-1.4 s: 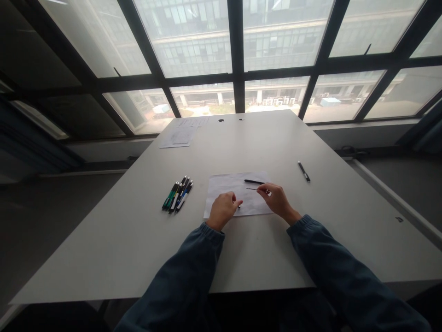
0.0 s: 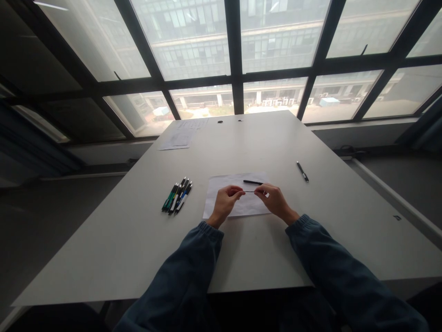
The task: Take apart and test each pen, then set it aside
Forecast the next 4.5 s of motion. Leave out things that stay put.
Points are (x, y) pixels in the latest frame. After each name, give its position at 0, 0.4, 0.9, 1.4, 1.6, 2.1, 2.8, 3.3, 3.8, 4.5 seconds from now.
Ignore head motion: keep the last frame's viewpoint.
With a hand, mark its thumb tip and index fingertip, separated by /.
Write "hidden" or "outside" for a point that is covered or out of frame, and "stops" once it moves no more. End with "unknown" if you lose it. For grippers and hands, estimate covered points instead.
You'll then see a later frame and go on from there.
black pen: (253, 183) (253, 183) (253, 183) (253, 183) (255, 184) (263, 178) (259, 183) (250, 189) stops
thin ink refill: (253, 192) (252, 193) (252, 194) (249, 187) (247, 186) (231, 180) (236, 185) hidden hidden hidden
left hand: (244, 192)/(243, 191) (247, 194)/(244, 193) (249, 197)/(249, 195) (242, 191)/(243, 191) (241, 190)/(241, 189) (227, 185)/(227, 184) (230, 187)/(230, 187) (235, 190)/(237, 190) (238, 191)/(238, 187) (237, 188)/(234, 186)
right hand: (255, 192)/(255, 194) (255, 193)/(254, 195) (254, 194)/(254, 195) (270, 178)/(266, 177) (265, 183)/(264, 181) (270, 181)/(270, 180) (269, 184)/(268, 182) (261, 189)/(260, 187) stops

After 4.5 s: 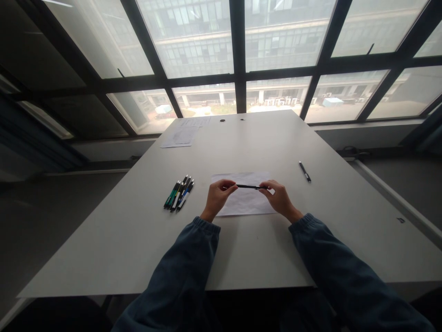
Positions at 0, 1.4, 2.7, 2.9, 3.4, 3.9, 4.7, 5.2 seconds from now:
black pen: (249, 186) (247, 189) (249, 188) (248, 189) (249, 189) (251, 189) (254, 183) (272, 186)
left hand: (238, 187)/(236, 184) (232, 181)/(231, 190) (236, 185)/(235, 185) (236, 185)/(233, 191) (237, 185)/(234, 190) (238, 187)/(235, 191) (239, 187)/(239, 186) (239, 191)/(240, 192)
right hand: (260, 189)/(259, 188) (260, 188)/(262, 199) (261, 188)/(264, 199) (261, 188)/(264, 199) (261, 187)/(265, 198) (263, 186)/(263, 197) (275, 177)/(264, 179) (280, 174)/(276, 178)

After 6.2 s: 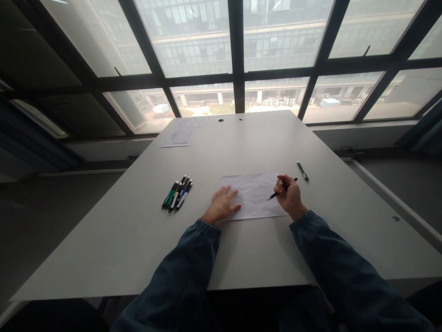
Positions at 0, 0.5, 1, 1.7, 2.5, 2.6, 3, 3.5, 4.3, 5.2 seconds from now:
black pen: (282, 189) (273, 185) (268, 186) (278, 184) (259, 194) (259, 194) (260, 193) (263, 183) (298, 169) (298, 172)
left hand: (240, 206)/(237, 191) (242, 208)/(242, 192) (244, 208)/(243, 192) (242, 201)/(242, 186) (264, 216)/(267, 206) (263, 216)/(267, 207) (263, 216)/(267, 210) (257, 204)/(262, 200) (252, 204)/(255, 201) (250, 204)/(254, 204)
right hand: (285, 174)/(282, 178) (265, 181)/(266, 182) (258, 184)/(259, 188) (266, 180)/(264, 180) (256, 200)/(251, 193) (257, 200)/(252, 192) (257, 200)/(253, 191) (263, 184)/(258, 179) (296, 166)/(298, 165) (297, 172)/(302, 169)

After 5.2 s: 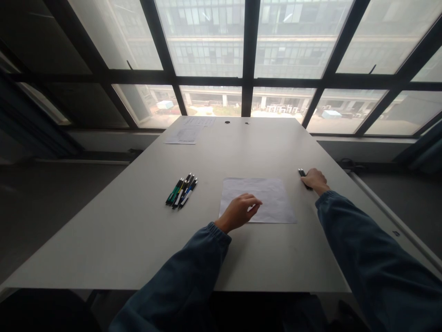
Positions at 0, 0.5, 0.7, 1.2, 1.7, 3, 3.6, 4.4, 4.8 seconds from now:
white pen with black grip: (181, 191) (181, 191) (181, 191) (181, 191) (185, 190) (250, 190) (253, 188) stops
left hand: (260, 206)/(263, 207) (256, 203)/(260, 203) (249, 202)/(252, 194) (244, 206)/(245, 195) (186, 185)/(184, 185) (243, 190)/(241, 187) (242, 190)/(241, 186) stops
right hand: (303, 179)/(308, 177) (292, 171)/(296, 168) (273, 178)/(273, 176) (262, 196)/(260, 193) (261, 195)/(258, 194) (264, 190)/(261, 194) (272, 187)/(271, 187) stops

